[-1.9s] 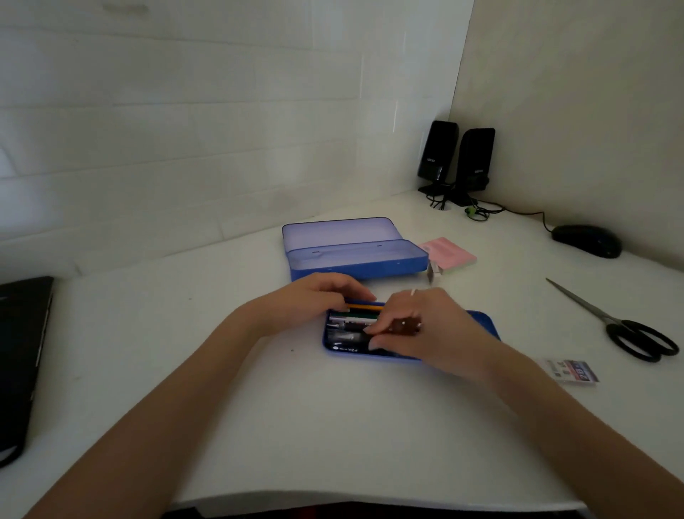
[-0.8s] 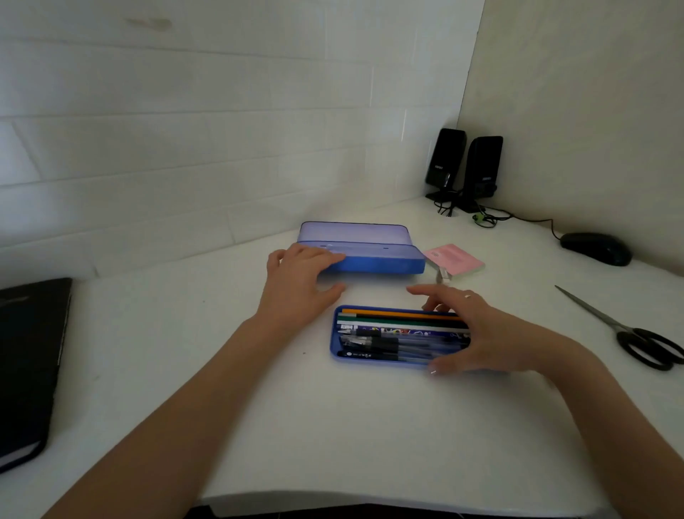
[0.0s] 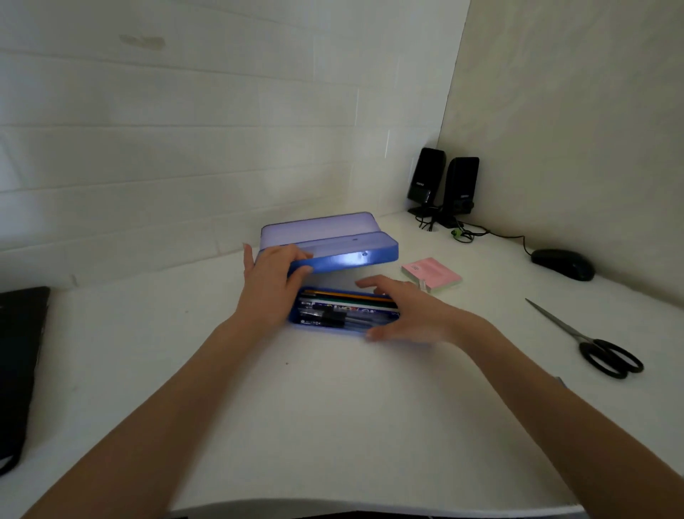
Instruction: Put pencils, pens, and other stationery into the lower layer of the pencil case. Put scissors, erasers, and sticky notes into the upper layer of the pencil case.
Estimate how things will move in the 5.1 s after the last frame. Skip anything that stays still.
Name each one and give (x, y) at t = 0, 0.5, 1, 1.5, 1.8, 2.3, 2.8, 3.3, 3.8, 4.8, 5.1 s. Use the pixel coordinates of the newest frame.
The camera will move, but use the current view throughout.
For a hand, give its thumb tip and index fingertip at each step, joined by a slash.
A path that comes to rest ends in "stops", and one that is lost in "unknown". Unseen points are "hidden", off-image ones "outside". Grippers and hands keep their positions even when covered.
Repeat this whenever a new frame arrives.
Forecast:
blue hinged pencil case: (326, 242) (341, 230) (392, 309) (381, 326) (381, 328) (380, 326) (380, 324) (380, 323) (369, 321) (350, 319) (349, 319)
blue tray of pens and pencils: (353, 312) (396, 283) stops
black-handled scissors: (590, 342) (590, 342) (590, 342) (590, 342) (590, 342) (554, 330) (413, 350) (373, 368) (360, 375) stops
left hand: (304, 260)/(306, 259) (312, 250)/(309, 257) (367, 312)/(366, 310) (308, 290)/(302, 268) (309, 281)/(302, 269) (311, 289)/(307, 270) (305, 294)/(322, 274) (309, 297)/(325, 280) (295, 285)/(309, 273) (275, 281)/(290, 271) (274, 281)/(289, 271)
right hand: (362, 335)/(356, 282) (397, 264)/(392, 246) (449, 292)/(454, 278) (454, 287)/(466, 268) (544, 315)/(545, 292) (547, 322)/(527, 313) (397, 339)/(380, 333) (368, 352)/(354, 345) (453, 316)/(437, 310) (485, 343)/(454, 317) (496, 379)/(481, 353)

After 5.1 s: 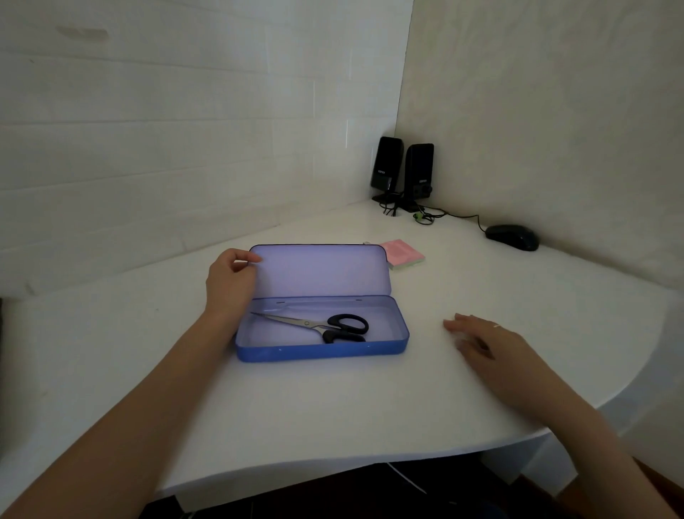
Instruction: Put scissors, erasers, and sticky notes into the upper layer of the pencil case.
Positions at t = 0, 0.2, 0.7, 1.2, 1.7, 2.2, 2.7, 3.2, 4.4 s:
blue hinged pencil case: (321, 302) (320, 301) (320, 302) (315, 299) (289, 308) (292, 306) (299, 303) (304, 307) (304, 307)
black-handled scissors: (323, 326) (323, 326) (323, 326) (323, 326) (323, 326) (323, 326) (323, 326) (308, 320) (306, 324)
white 2B eraser: (466, 339) (480, 343) (389, 312) (381, 332) (364, 329) stops
small metal pencil sharpener: (366, 244) (366, 244) (366, 244) (366, 244) (366, 244) (359, 265) (352, 287) (356, 306) (355, 312)
left hand: (244, 272)/(259, 260) (243, 273)/(258, 260) (242, 275)/(258, 261) (241, 266)/(255, 255) (214, 266)/(227, 261) (216, 263)/(228, 259) (237, 265)/(240, 257) (342, 330)/(339, 312) (328, 335)/(347, 312)
right hand: (456, 340)/(442, 320) (450, 347)/(464, 337) (379, 281)/(389, 291) (366, 320)/(361, 319) (360, 281)/(358, 282) (378, 242)/(365, 247) (353, 285)/(339, 268) (353, 299)/(340, 295) (346, 308)/(353, 306)

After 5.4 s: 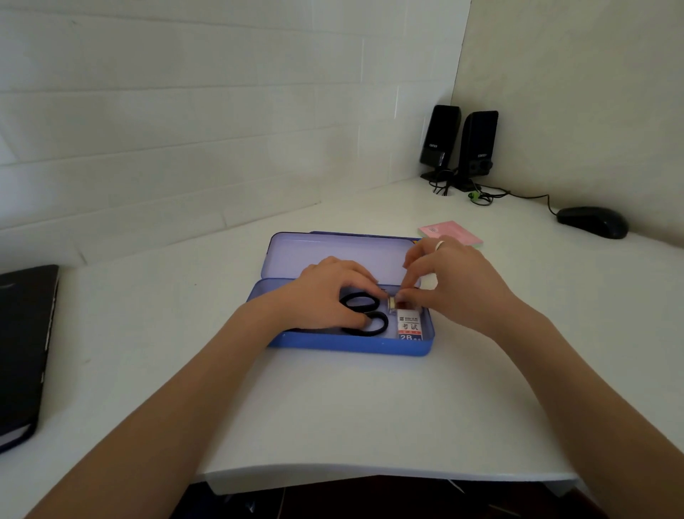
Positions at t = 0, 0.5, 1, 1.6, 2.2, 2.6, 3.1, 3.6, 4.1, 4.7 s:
blue hinged pencil case: (342, 293) (342, 293) (342, 293) (342, 293) (342, 293) (342, 293) (342, 293) (365, 289) (366, 290) (370, 282)
black-handled scissors: (344, 317) (342, 317) (337, 317) (361, 325) (360, 316) (368, 317) (386, 322) stops
pink sticky note pad: (450, 234) (450, 234) (450, 234) (450, 234) (448, 234) (454, 236) (393, 211) (316, 305) (316, 313) (309, 310)
left hand: (378, 321)/(392, 299) (372, 319)/(385, 302) (365, 310)/(370, 285) (389, 336)/(388, 313) (379, 327)/(378, 300) (366, 332)/(371, 306) (366, 289)/(367, 269) (296, 224)/(291, 230) (297, 242)/(288, 238) (293, 229)/(299, 226)
right hand: (391, 290)/(398, 292) (390, 320)/(392, 282) (394, 329)/(387, 286) (479, 229)/(467, 216) (437, 244)/(452, 213) (442, 243)/(469, 215) (396, 225)/(403, 184) (334, 333)/(312, 291) (329, 326)/(302, 295) (406, 242)/(406, 218)

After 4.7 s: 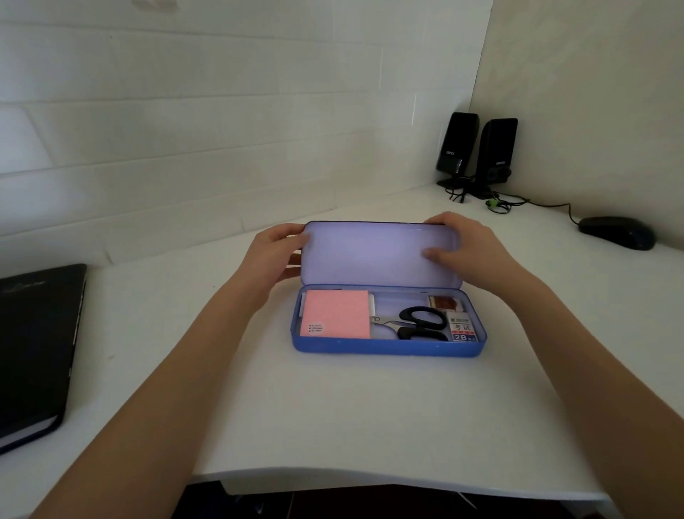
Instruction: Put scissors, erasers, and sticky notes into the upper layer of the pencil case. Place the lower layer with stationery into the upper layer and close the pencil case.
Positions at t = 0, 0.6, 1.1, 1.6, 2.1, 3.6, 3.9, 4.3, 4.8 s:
blue hinged pencil case: (385, 289) (359, 289) (308, 282) (291, 274) (341, 272) (361, 291) (360, 289) (386, 288) (387, 288)
blue tray of pens and pencils: (440, 259) (440, 259) (403, 249) (395, 228) (338, 283) (361, 304) (361, 303) (392, 304) (393, 304)
left hand: (309, 234)/(316, 231) (279, 224)/(284, 249) (234, 224)/(236, 244) (207, 229)/(215, 247) (272, 223)/(289, 235) (326, 270)/(326, 256) (322, 329)/(343, 278) (349, 340)/(366, 271) (358, 342)/(371, 273)
right hand: (421, 249)/(422, 225) (452, 226)/(447, 216) (413, 264)/(430, 223) (416, 250)/(439, 206) (372, 301)/(366, 236) (370, 332)/(352, 270) (375, 333)/(355, 269) (404, 335)/(380, 271) (407, 335)/(381, 273)

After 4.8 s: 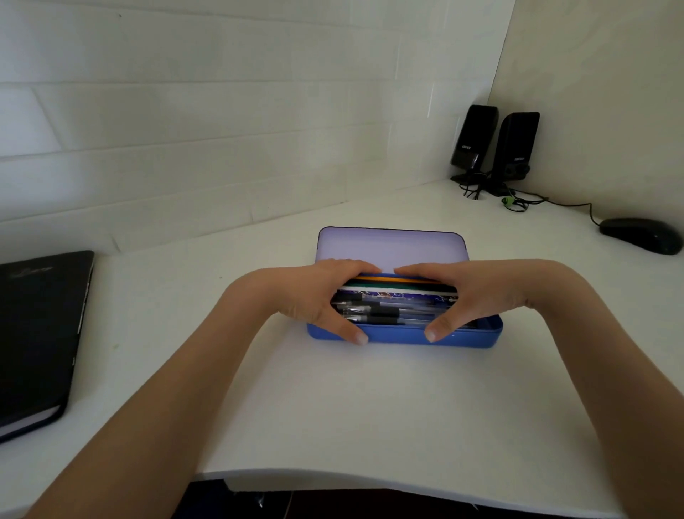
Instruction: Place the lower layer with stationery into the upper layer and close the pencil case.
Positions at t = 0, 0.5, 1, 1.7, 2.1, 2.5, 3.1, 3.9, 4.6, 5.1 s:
blue hinged pencil case: (399, 286) (412, 288) stops
left hand: (367, 341)/(382, 270) (340, 265)/(350, 259) (337, 276)/(350, 275) (342, 296)/(360, 271) (340, 296)/(360, 273) (339, 296)/(358, 272) (335, 278)/(350, 263) (349, 307)/(356, 295) (346, 305)/(354, 294) (344, 300)/(350, 296)
right hand: (419, 335)/(393, 270) (453, 283)/(455, 280) (460, 287)/(470, 282) (457, 300)/(456, 282) (451, 304)/(453, 285) (457, 290)/(482, 279) (450, 303)/(479, 301) (435, 312)/(451, 312) (430, 278)/(457, 300) (428, 305)/(439, 301)

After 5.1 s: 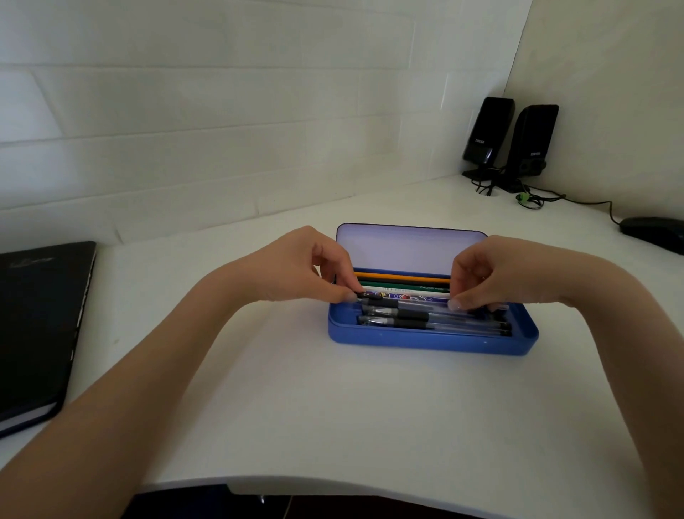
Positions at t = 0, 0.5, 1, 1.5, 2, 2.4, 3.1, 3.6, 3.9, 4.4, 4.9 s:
clear gel pen with black grip: (434, 317) (434, 317) (433, 317) (426, 307) (419, 306) (416, 312) stops
clear gel pen with black grip: (434, 325) (434, 325) (434, 325) (434, 325) (434, 325) (434, 325) (434, 325) (433, 326) (426, 323) (417, 325) (416, 325)
left hand: (353, 298)/(359, 294) (351, 303)/(357, 303) (349, 305)/(353, 295) (343, 306)/(355, 298) (342, 302)/(356, 298) (362, 313)/(363, 298) (352, 311)/(365, 299) (347, 313)/(367, 298) (349, 313)/(366, 298) (355, 318)/(368, 300) (350, 320)/(375, 297)
right hand: (442, 305)/(454, 301) (436, 307)/(447, 303) (474, 331)/(488, 325) (469, 301)/(480, 315) (463, 310)/(467, 306) (445, 318)/(458, 310) (467, 336)/(487, 327) (479, 350)/(501, 338) (470, 325)/(492, 335) (451, 332)/(478, 322) (450, 326)/(481, 313)

